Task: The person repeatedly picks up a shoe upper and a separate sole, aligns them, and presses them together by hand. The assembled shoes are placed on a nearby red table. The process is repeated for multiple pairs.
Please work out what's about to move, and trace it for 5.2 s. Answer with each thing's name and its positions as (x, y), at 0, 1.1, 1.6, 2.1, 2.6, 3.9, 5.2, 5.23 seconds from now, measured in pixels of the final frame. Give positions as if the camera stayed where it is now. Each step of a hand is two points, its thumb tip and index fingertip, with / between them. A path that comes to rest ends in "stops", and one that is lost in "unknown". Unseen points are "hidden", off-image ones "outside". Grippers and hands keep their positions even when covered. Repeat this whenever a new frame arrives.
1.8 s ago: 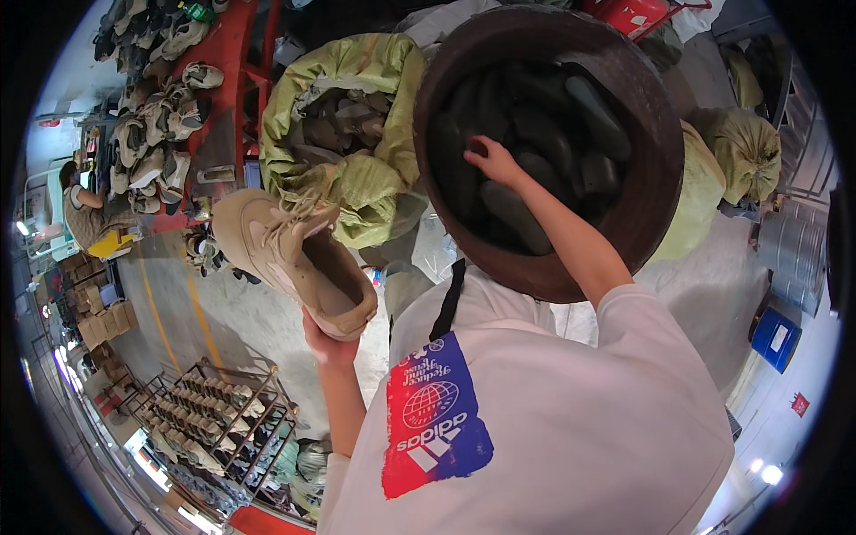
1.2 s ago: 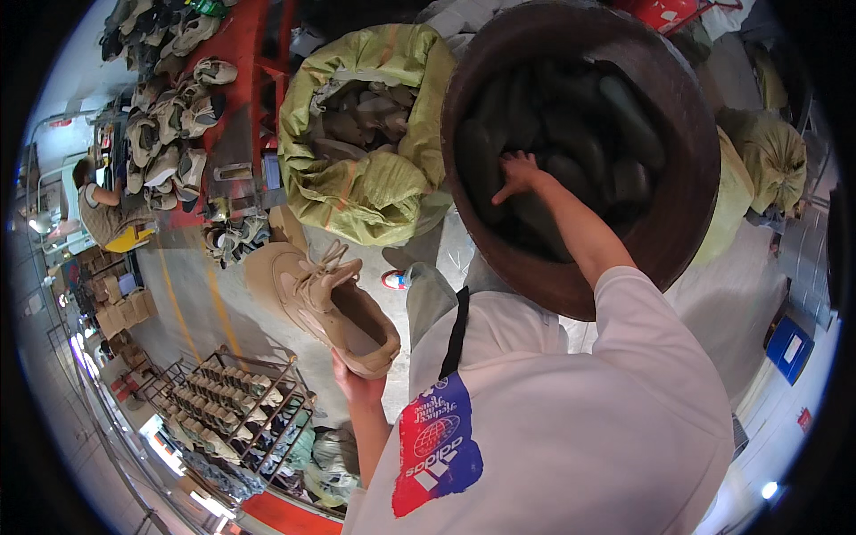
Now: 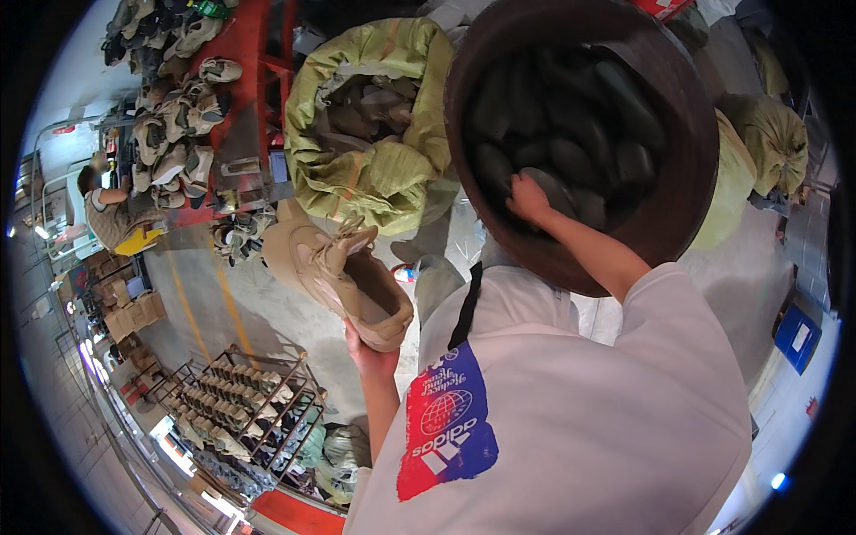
beige lace-up shoe upper: (334, 278) (312, 221) (285, 222) (253, 318) (213, 278) (169, 238) (161, 240) (162, 239)
dark green shoe last: (551, 195) (545, 209) (356, 345) (237, 341) (194, 269) (148, 237) (138, 231) (139, 229)
metal shoehorn: (241, 166) (241, 166) (241, 166) (241, 166) (241, 166) (236, 167) (233, 192) (237, 190)
left hand: (341, 322)/(356, 289) (321, 267)/(338, 237) (275, 269)/(301, 241) (258, 338)/(276, 310) (217, 286)/(233, 268) (173, 227)/(172, 218) (165, 227)/(166, 215) (166, 225)/(168, 213)
right hand: (505, 201)/(516, 180) (587, 231)/(588, 221) (389, 351)/(406, 313) (256, 315)/(273, 309) (208, 250)/(220, 242) (220, 168)/(232, 157) (229, 184)/(226, 178) (232, 183)/(228, 176)

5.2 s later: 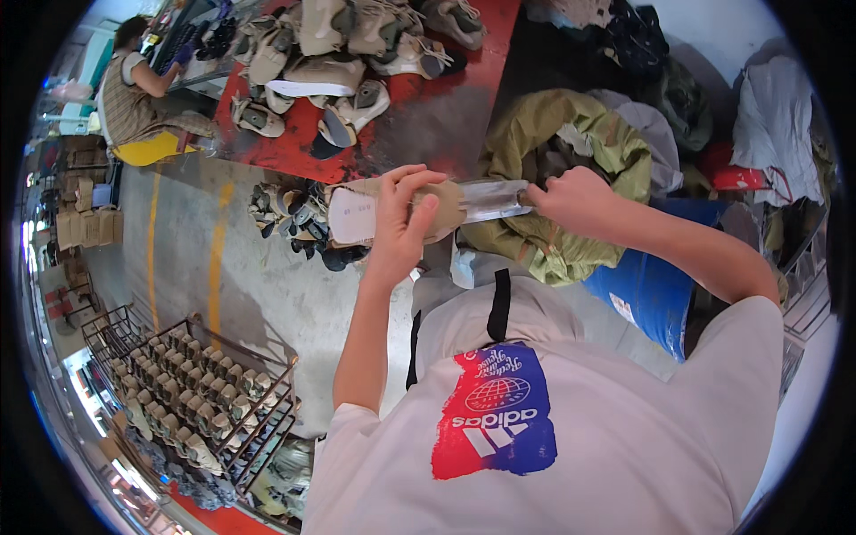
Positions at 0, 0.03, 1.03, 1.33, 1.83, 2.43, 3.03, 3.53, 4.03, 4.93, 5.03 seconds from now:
beige lace-up shoe upper: (391, 211) (392, 213) (407, 177) (403, 187) (421, 174) (423, 154) (435, 155) (439, 156) (451, 103) (431, 31) (431, 31)
dark green shoe last: (484, 201) (488, 204) hidden hidden hidden hidden hidden hidden hidden (451, 23) (451, 23)
metal shoehorn: (492, 199) (498, 200) hidden hidden hidden (462, 140) (448, 133) stops
left hand: (435, 201)/(438, 180) (442, 200)/(446, 180) (542, 206)/(519, 191) (539, 209)/(517, 202) (538, 199)/(515, 193) (527, 207)/(514, 200) (376, 126)/(390, 106) (413, 166)/(415, 162) (431, 102)/(428, 89) (401, 373)/(403, 377) (402, 375)/(404, 378)
right hand: (556, 210)/(548, 197) (557, 211)/(549, 196) (466, 244)/(470, 231) (459, 252)/(463, 236) (499, 237)/(502, 219) (474, 150)/(479, 151) (456, 99)/(451, 95) (475, 136)/(475, 134) (480, 88)/(467, 68) (421, 70)/(421, 59) (445, 103)/(448, 98)

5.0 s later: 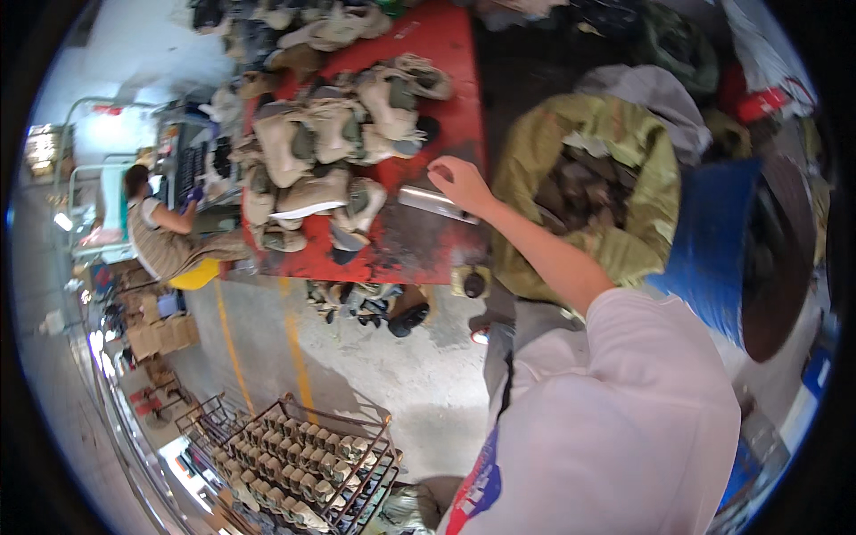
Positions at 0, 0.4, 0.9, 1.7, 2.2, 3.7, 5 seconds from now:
beige lace-up shoe upper: hidden hidden (609, 229) (624, 186) (613, 367) (714, 332) (687, 366)
left hand: (465, 424)/(469, 426) (445, 431)/(448, 433) (432, 460)/(433, 462) (500, 406)/(494, 402) (574, 390)/(561, 402) (711, 366)/(702, 349) (688, 391)/(683, 369)
right hand: (438, 173)/(441, 166) (561, 255)/(567, 257) (581, 229)/(594, 224) (639, 193)/(650, 167) (644, 369)/(629, 358) (751, 295)/(747, 282) (749, 274)/(747, 267)

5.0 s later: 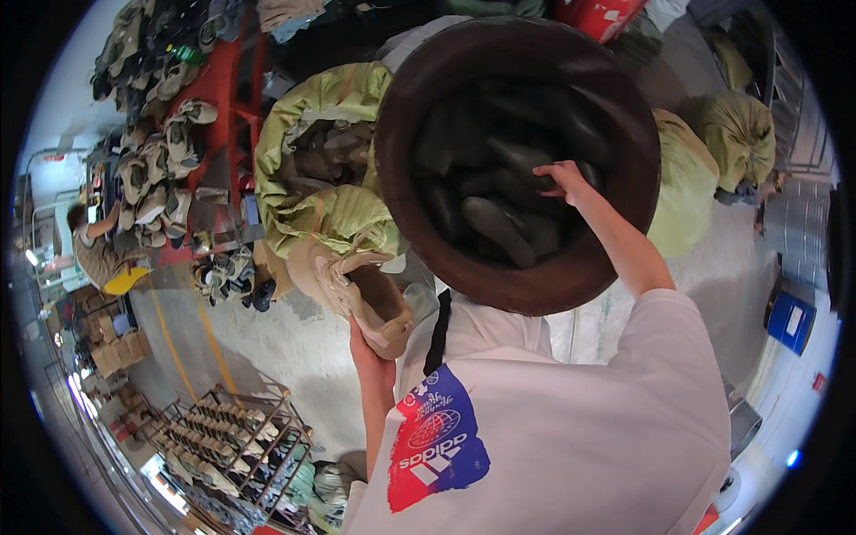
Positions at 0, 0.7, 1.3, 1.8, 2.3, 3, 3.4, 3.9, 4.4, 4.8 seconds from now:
metal shoehorn: (211, 195) (211, 195) (211, 195) (211, 195) (211, 195) (211, 195) (211, 195) (225, 191) (186, 211) (186, 242)
beige lace-up shoe upper: (350, 292) (276, 262) (232, 303) (221, 372) (184, 330) (165, 278) (156, 259) (150, 269) (150, 264) (142, 265)
dark green shoe last: (524, 163) (510, 207) (303, 375) (230, 365) (201, 307) (187, 261) (189, 243) (159, 250) (162, 255) hidden
left hand: (349, 319)/(364, 297) (281, 299)/(290, 260) (239, 353)/(264, 303) (228, 397)/(238, 354) (182, 343)/(194, 322) (159, 283)/(162, 275) (154, 257)/(158, 249) (149, 259)/(146, 250) (144, 255)/(144, 250) (141, 252)/(145, 242)
right hand: (536, 173)/(542, 167) (539, 164)/(472, 174) (259, 332)/(270, 370) (228, 368)/(231, 349) (190, 309)/(202, 294) (189, 247)/(198, 254) (200, 230)/(217, 242) (244, 191)/(247, 185) (198, 202)/(198, 187) (199, 237)/(199, 226)

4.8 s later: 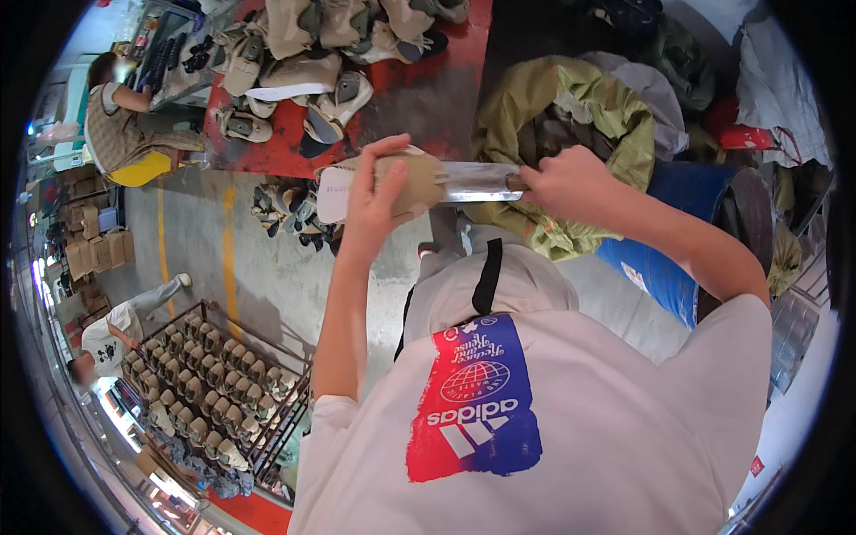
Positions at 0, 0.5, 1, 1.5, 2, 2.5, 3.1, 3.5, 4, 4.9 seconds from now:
metal shoehorn: (479, 182) hidden hidden hidden (443, 106) stops
beige lace-up shoe upper: (381, 187) (399, 193) (397, 161) (397, 169) (394, 126) (420, 141) (433, 149) (456, 125) (390, 22) (404, 23)
left hand: (403, 163)/(406, 146) (512, 180)/(497, 164) (543, 174)/(512, 164) (528, 179)/(508, 171) (483, 150)/(481, 136) (349, 127)/(349, 107) (416, 171)/(405, 166) (472, 148)/(431, 124) (466, 170)/(453, 146) (401, 274)/(400, 273)
right hand: (536, 196)/(546, 183) (493, 204)/(498, 190) (485, 213)/(488, 202) (521, 184)/(527, 178) (457, 122)/(465, 114) (412, 87)/(385, 78) (443, 125)/(442, 128) (475, 100)/(452, 102) (387, 4)/outside (528, 154)/(527, 163)

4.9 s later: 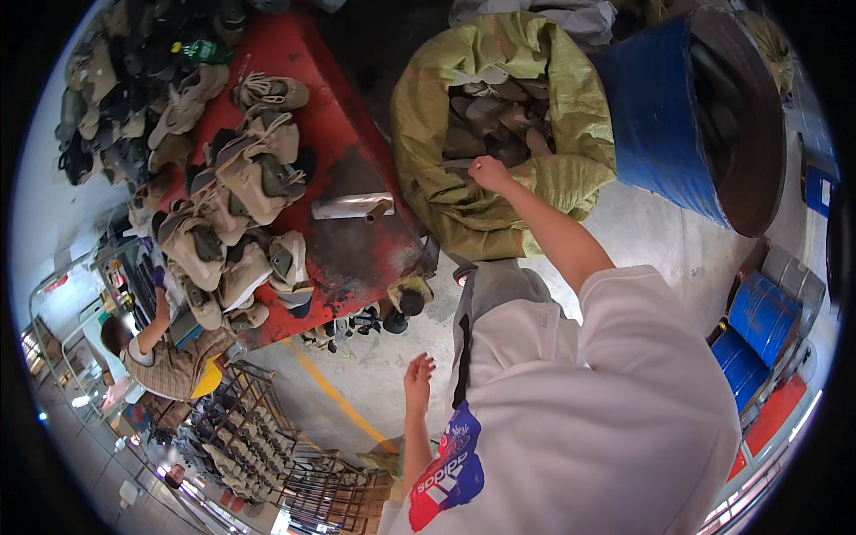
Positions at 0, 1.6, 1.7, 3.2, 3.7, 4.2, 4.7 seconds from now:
beige lace-up shoe upper: hidden (517, 169) (536, 187) (711, 254) (716, 360) (667, 362) (718, 321)
dark green shoe last: hidden hidden hidden hidden (689, 177) (686, 168) (818, 188)
left hand: (424, 361)/(426, 354) (471, 365)/(471, 354) (476, 363)/(476, 352) (699, 301)/(682, 278) (718, 387)/(712, 316) (672, 396)/(659, 359) (737, 332)/(716, 314)
right hand: (468, 169)/(475, 177) (539, 156)/(537, 152) (558, 169)/(557, 162) (740, 243)/(742, 234) (685, 174)/(678, 141) (666, 186)/(662, 142) unknown

